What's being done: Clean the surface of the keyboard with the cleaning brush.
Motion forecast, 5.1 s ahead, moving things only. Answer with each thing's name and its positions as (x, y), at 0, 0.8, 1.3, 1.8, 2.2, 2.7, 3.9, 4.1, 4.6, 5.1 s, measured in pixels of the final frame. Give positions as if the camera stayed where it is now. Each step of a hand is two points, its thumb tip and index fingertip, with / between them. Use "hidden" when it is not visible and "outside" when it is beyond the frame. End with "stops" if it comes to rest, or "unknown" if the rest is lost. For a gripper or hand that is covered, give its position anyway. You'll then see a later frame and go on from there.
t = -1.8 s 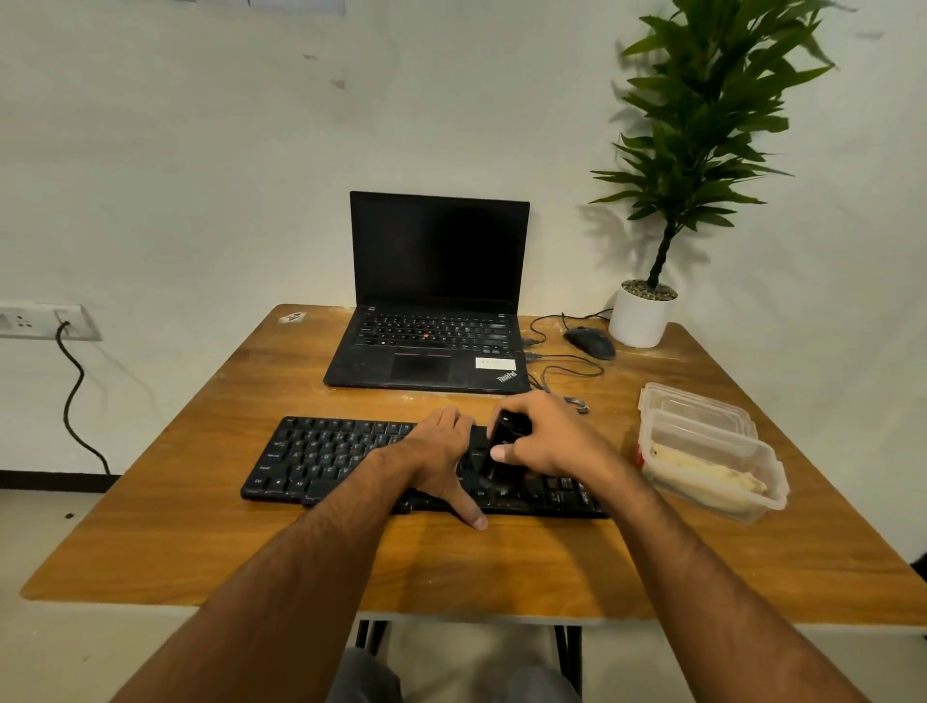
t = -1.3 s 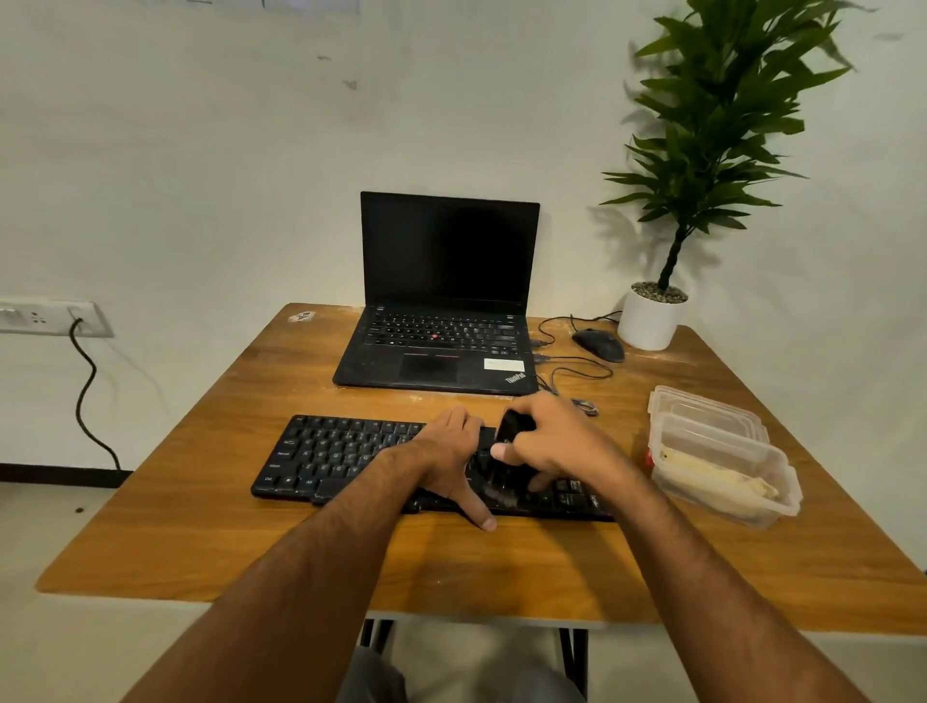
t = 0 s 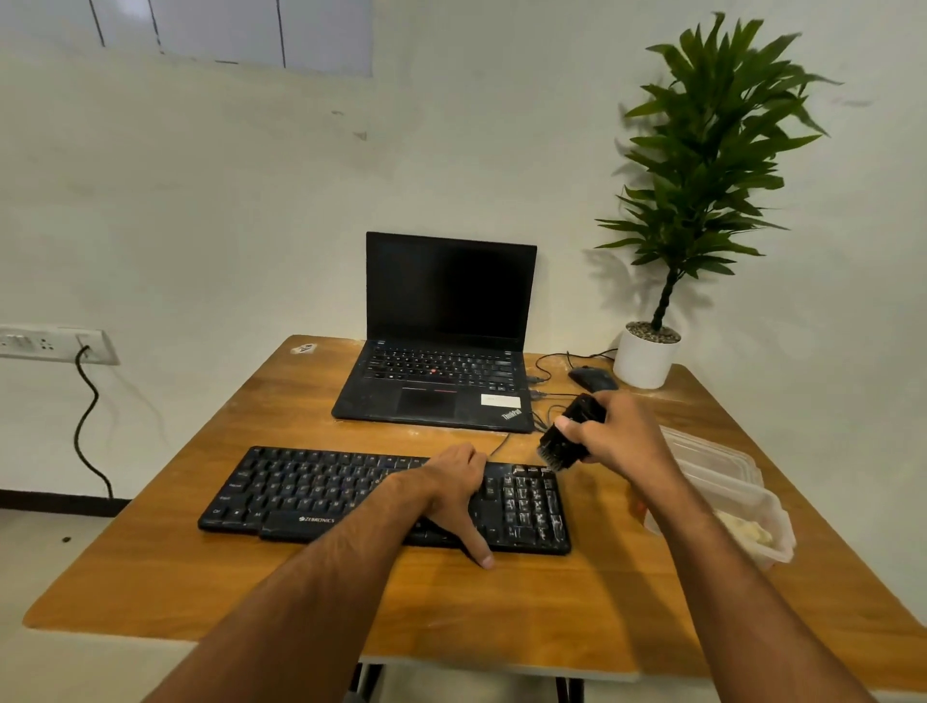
black cleaning brush: (571, 432) (521, 444) (520, 428) (533, 443) (516, 443) (557, 448) (548, 452) (554, 460) (567, 471) (567, 475)
right hand: (555, 420)/(570, 416) (513, 422)/(529, 412) (511, 421)/(522, 413) (519, 433)/(535, 427) (504, 425)/(518, 423) (541, 432)/(556, 425) (528, 454)/(541, 437) (535, 456)/(548, 442) (549, 462)/(570, 459) (547, 458)/(565, 448)

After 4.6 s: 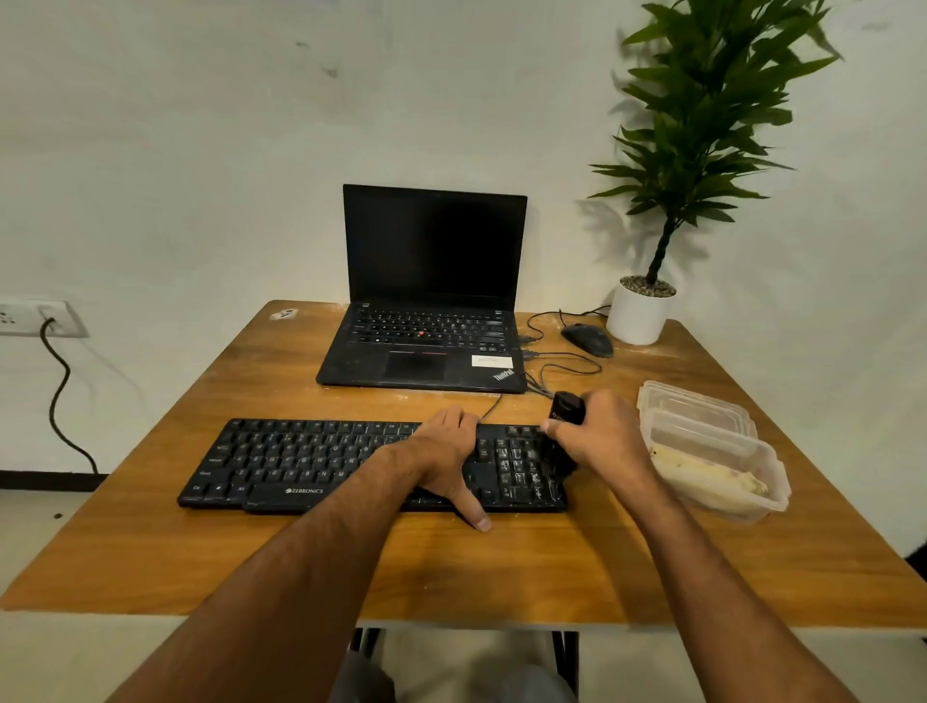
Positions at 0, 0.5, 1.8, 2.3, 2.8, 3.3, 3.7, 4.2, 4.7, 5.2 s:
black cleaning brush: (562, 431) (562, 435) (525, 431) (525, 434) (520, 442) (527, 437) (530, 443) (550, 435) (559, 427) (544, 448)
right hand: (544, 423)/(565, 418) (541, 418)/(560, 408) (504, 421)/(525, 413) (504, 427)/(524, 417) (500, 433)/(517, 417) (504, 427)/(520, 403) (512, 447)/(518, 415) (529, 435)/(538, 409) (538, 427)/(552, 407) (525, 442)/(538, 419)

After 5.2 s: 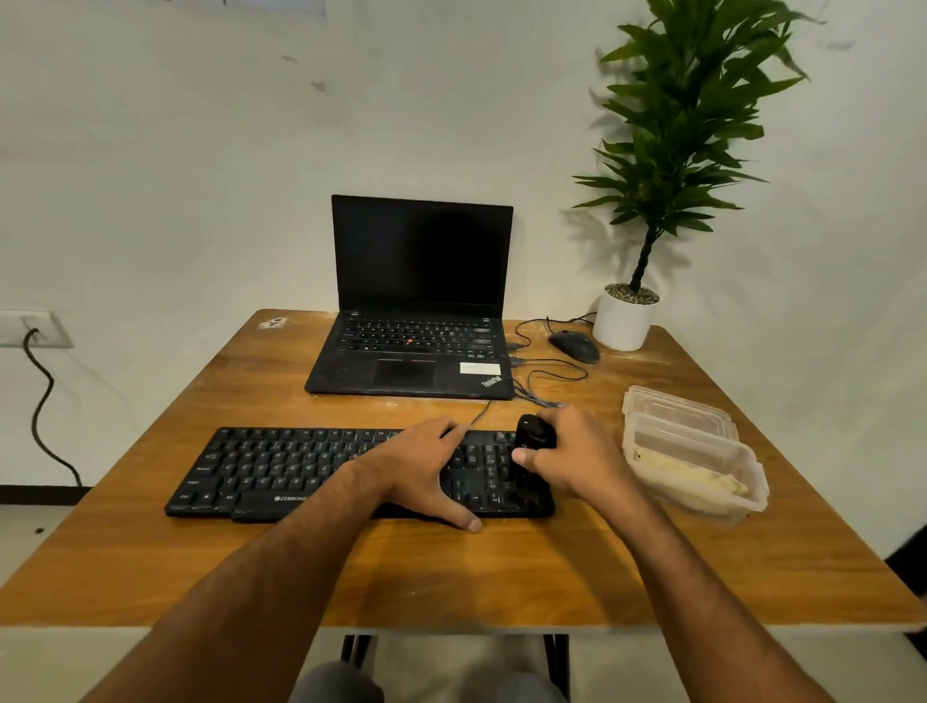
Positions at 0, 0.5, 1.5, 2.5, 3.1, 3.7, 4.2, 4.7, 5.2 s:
black cleaning brush: (532, 452) (498, 461) (522, 460) (559, 446) (519, 477) (517, 389) (498, 391) (510, 411) (528, 414)
right hand: (512, 447)/(525, 424) (477, 463)/(488, 445) (505, 456)/(518, 433) (538, 445)/(557, 431) (510, 489)/(512, 449) (504, 393)/(509, 370) (493, 398)/(494, 370) (497, 416)/(503, 388) (513, 421)/(522, 395)

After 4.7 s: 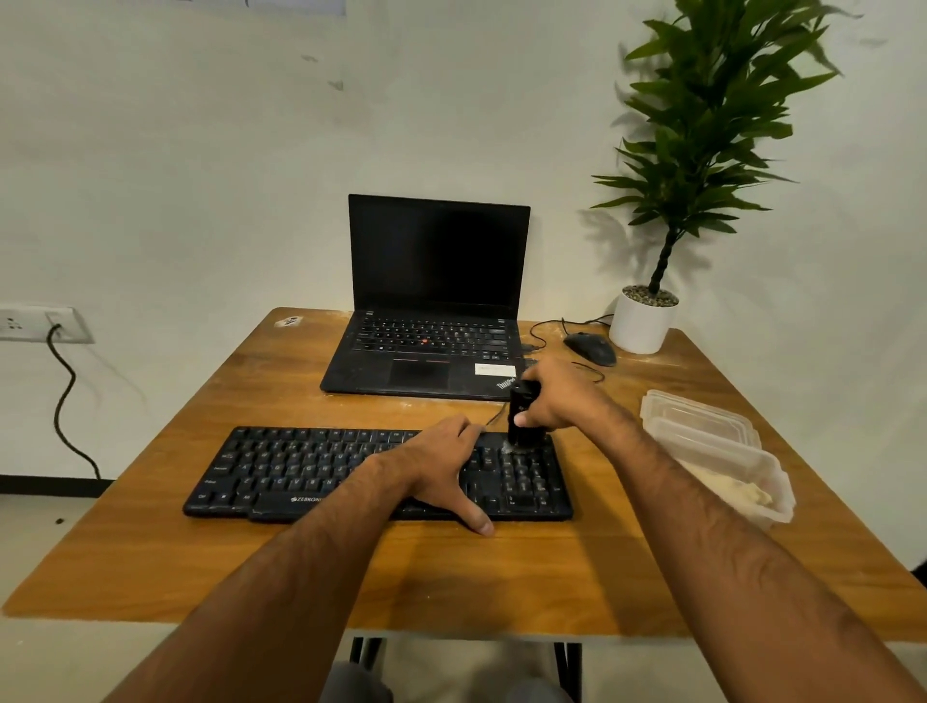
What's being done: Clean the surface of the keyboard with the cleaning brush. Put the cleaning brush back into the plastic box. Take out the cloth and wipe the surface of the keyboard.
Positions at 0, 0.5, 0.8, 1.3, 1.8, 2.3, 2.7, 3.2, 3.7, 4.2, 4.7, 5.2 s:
black cleaning brush: (524, 413) (543, 417) (570, 414) (554, 445) (567, 460) (603, 475) (670, 526) (674, 538) (668, 532) stops
pale yellow cloth: (730, 488) (730, 488) (730, 488) (730, 488) (730, 488) (730, 488) (730, 488) (730, 488) (710, 474) (704, 475) (710, 466) (663, 398)
left hand: (488, 528)/(484, 427) (489, 529)/(485, 427) (492, 528)/(486, 422) (551, 487)/(546, 404) (570, 491)/(574, 425) (590, 503)/(594, 448) (653, 541)/(661, 490) (659, 522)/(662, 479) (688, 459)/(692, 451) (681, 464)/(674, 447) (680, 447)/(681, 438) (651, 374)/(643, 375)
right hand: (513, 419)/(518, 390) (528, 424)/(538, 397) (558, 410)/(580, 397) (551, 452)/(559, 432) (555, 464)/(566, 451) (593, 507)/(602, 464) (670, 561)/(679, 505) (717, 518)/(732, 490) (720, 471)/(713, 464) (711, 471)/(711, 470) (718, 461)/(715, 439) (683, 384)/(675, 388)

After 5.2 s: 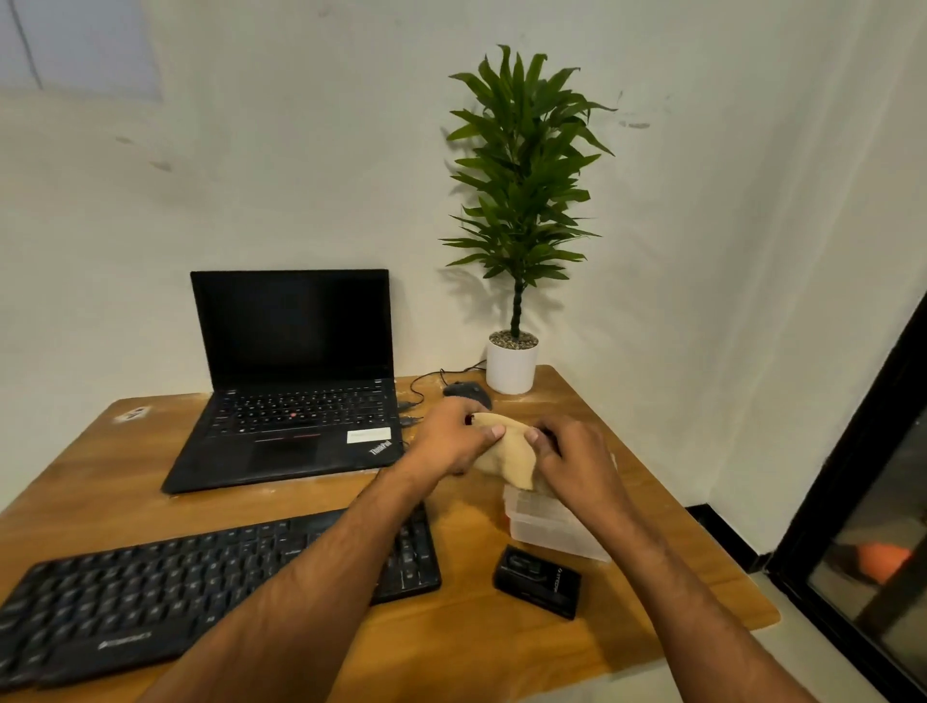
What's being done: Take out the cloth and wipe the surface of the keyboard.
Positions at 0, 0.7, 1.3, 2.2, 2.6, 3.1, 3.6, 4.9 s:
black external keyboard: (220, 586) (220, 586) (220, 586) (257, 578) (255, 580) (290, 571) (283, 563) (288, 562)
pale yellow cloth: (507, 448) (246, 511) (142, 535) (45, 603) (6, 579) (76, 587) (57, 564) (53, 600)
left hand: (500, 424)/(495, 425) (225, 463)/(208, 450) (109, 548)/(122, 499) (44, 696)/(37, 550) (40, 692)/(40, 545) (87, 688)/(81, 537) (86, 683)/(77, 537) (94, 676)/(78, 532)
right hand: (527, 429)/(523, 433) (267, 486)/(268, 469) (135, 514)/(131, 506) (58, 608)/(51, 574) (4, 579)/outside (84, 592)/(79, 570) (75, 553)/(60, 556) (84, 591)/(46, 586)

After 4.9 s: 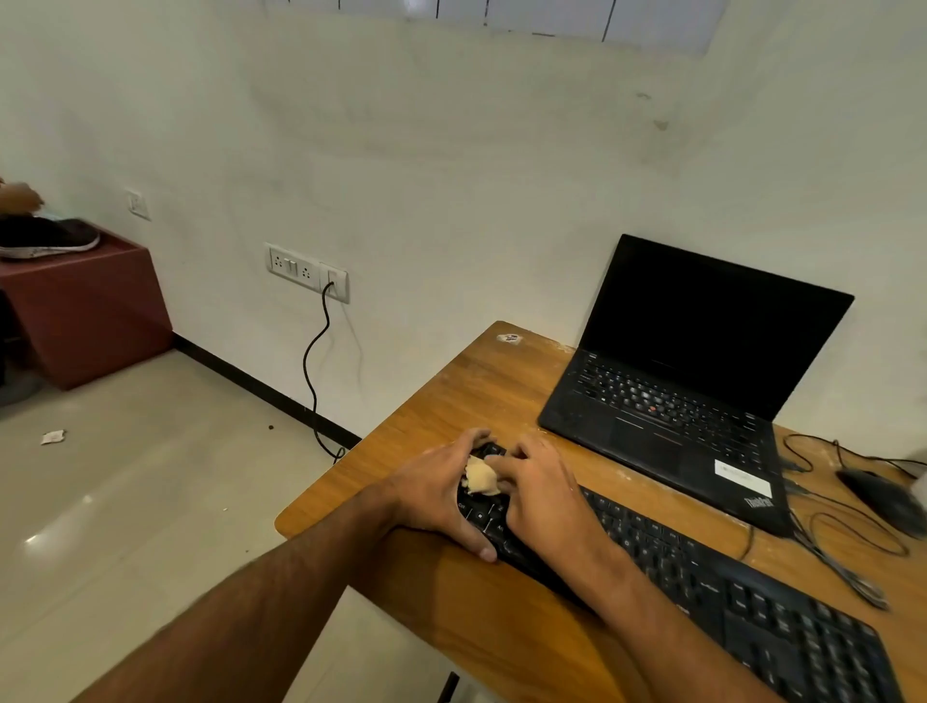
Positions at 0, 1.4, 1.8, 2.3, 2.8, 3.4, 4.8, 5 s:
pale yellow cloth: (482, 475) (470, 496) (467, 503) (507, 535) (517, 519) (510, 495) (541, 478) (526, 474)
right hand: (499, 482)/(478, 461) (493, 503)/(464, 496) (482, 506)/(455, 487) (523, 539)/(494, 515) (534, 515)/(503, 493) (525, 495)/(499, 476) (562, 486)/(543, 472) (543, 477)/(533, 461)

